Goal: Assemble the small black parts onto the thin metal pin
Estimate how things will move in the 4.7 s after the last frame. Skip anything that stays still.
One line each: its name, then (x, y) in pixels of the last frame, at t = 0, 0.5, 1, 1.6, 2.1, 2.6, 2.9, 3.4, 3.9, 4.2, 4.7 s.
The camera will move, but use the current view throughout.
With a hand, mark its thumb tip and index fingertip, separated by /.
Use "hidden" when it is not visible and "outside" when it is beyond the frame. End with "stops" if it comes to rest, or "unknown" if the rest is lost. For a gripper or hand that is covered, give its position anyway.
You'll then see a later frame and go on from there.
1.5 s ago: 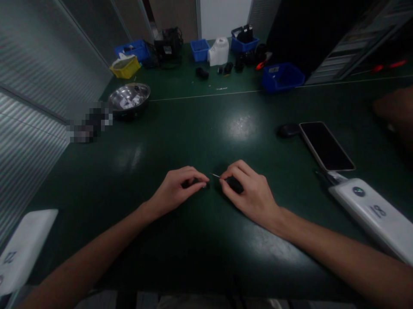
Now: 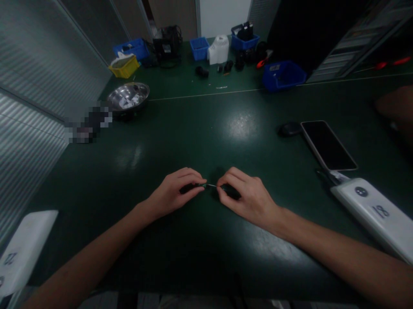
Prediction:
small black plastic part: (199, 185) (199, 186) (200, 189) (201, 188) (199, 184) (204, 188) (157, 149) (79, 152) hidden hidden hidden
left hand: (201, 190)/(207, 184) (201, 190)/(208, 184) (201, 192)/(209, 184) (203, 194)/(213, 183) (199, 190)/(214, 178) (202, 196)/(215, 189) (158, 155)/(161, 145) (88, 152)/(84, 147) (87, 149)/(86, 147) (87, 151)/(81, 147) (85, 150)/(82, 148)

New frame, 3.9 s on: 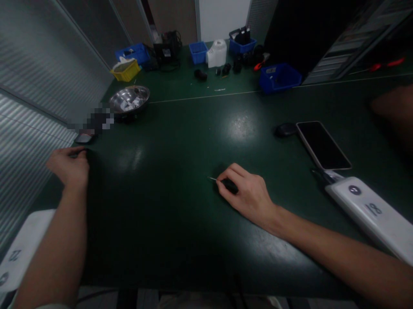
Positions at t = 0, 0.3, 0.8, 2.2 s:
left hand: (89, 150)/(89, 148) (89, 152)/(84, 148) (87, 151)/(84, 150) (85, 153)/(79, 151)

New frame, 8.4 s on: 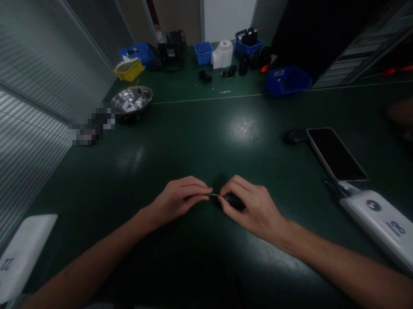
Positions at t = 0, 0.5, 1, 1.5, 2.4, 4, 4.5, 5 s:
black-handled metal pin tool: (230, 199) (229, 200) (233, 195) stops
small black plastic part: (203, 196) (203, 197) (205, 192) (201, 193) (135, 151) hidden hidden hidden
small black plastic part: hidden hidden hidden hidden hidden (93, 154) (96, 153) (102, 147)
left hand: (206, 199)/(214, 192) (207, 200)/(217, 191) (205, 198)/(219, 184) (202, 197)/(213, 190) (138, 154)/(138, 146) (98, 153)/(95, 151) (95, 154)/(90, 152) (106, 150)/(100, 147)
right hand: (223, 198)/(222, 197) (222, 199)/(220, 198) (226, 193)/(224, 193) (227, 191)/(228, 192) stops

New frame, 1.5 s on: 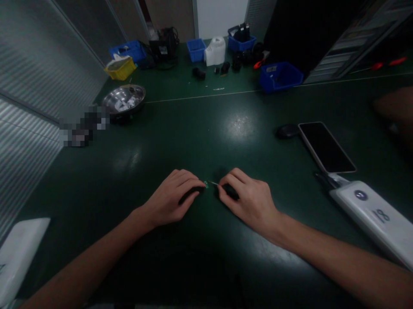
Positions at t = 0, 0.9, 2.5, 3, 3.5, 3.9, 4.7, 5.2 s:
black-handled metal pin tool: (227, 189) (229, 187) (228, 189) (228, 189) (228, 189) (228, 188) (225, 200) (225, 199)
small black plastic part: (196, 190) (129, 150) hidden hidden hidden hidden hidden hidden
small black plastic part: hidden hidden (85, 155) (88, 154) (95, 148) (196, 189) (198, 198) (196, 199)
left hand: (197, 194)/(207, 187) (132, 153)/(132, 146) (90, 154)/(87, 152) (88, 156)/(83, 154) (99, 150)/(93, 148) (186, 194)/(188, 191) (194, 205)/(201, 196) (193, 204)/(200, 196)
right hand: (222, 187)/(223, 188) (222, 186)/(223, 186) (222, 187)/(222, 187) (222, 187)/(222, 187) (221, 188)/(222, 187) (221, 187)/(222, 187) (220, 201)/(219, 201) (218, 200)/(219, 201)

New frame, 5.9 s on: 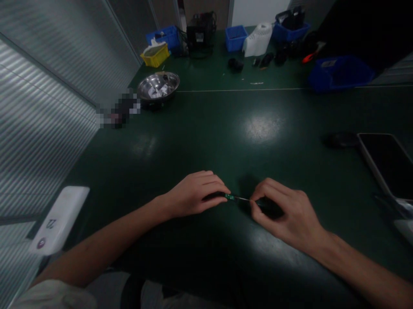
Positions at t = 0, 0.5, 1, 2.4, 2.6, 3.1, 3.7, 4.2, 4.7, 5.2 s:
black-handled metal pin tool: (261, 203) (258, 203) (257, 205) (264, 193) (267, 193) stops
small black plastic part: (228, 197) (227, 198) (228, 197) (230, 191) (230, 190) (174, 141) (110, 133) hidden hidden hidden
small black plastic part: hidden hidden hidden hidden hidden hidden hidden hidden (112, 134) (235, 182)
left hand: (225, 202)/(231, 195) (225, 203)/(229, 197) (225, 203)/(234, 198) (224, 197)/(240, 188) (225, 201)/(241, 198) (175, 145)/(177, 133) (118, 133)/(114, 130) (118, 134)/(116, 132) (119, 134)/(115, 133) (226, 183)/(229, 180)
right hand: (254, 203)/(254, 205) (251, 204)/(251, 205) (252, 205)/(250, 205) (258, 192)/(258, 191) (260, 190)/(260, 191) (262, 190)/(261, 191) stops

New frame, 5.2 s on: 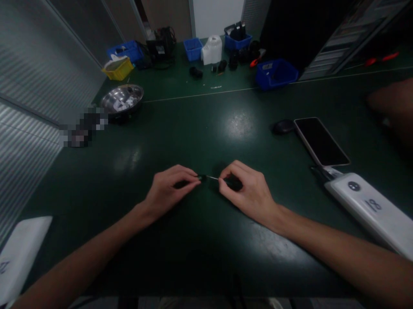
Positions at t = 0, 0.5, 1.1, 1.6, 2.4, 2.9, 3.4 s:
black-handled metal pin tool: (228, 181) (227, 184) (227, 187) (224, 190) (224, 191) (225, 185) (227, 183)
small black plastic part: (199, 179) (199, 182) (199, 183) (200, 187) (203, 189) (194, 180) (182, 173)
left hand: (192, 181)/(194, 178) (199, 188)/(205, 178) (200, 189)/(206, 182) (201, 192)/(209, 185) (201, 193)/(212, 184) (193, 188)/(209, 176) (185, 177)/(192, 166)
right hand: (222, 180)/(223, 182) (221, 183)/(222, 185) (220, 186)/(220, 186) (218, 189)/(217, 188) (216, 192)/(215, 191) (220, 184)/(219, 184) (222, 182)/(221, 183)

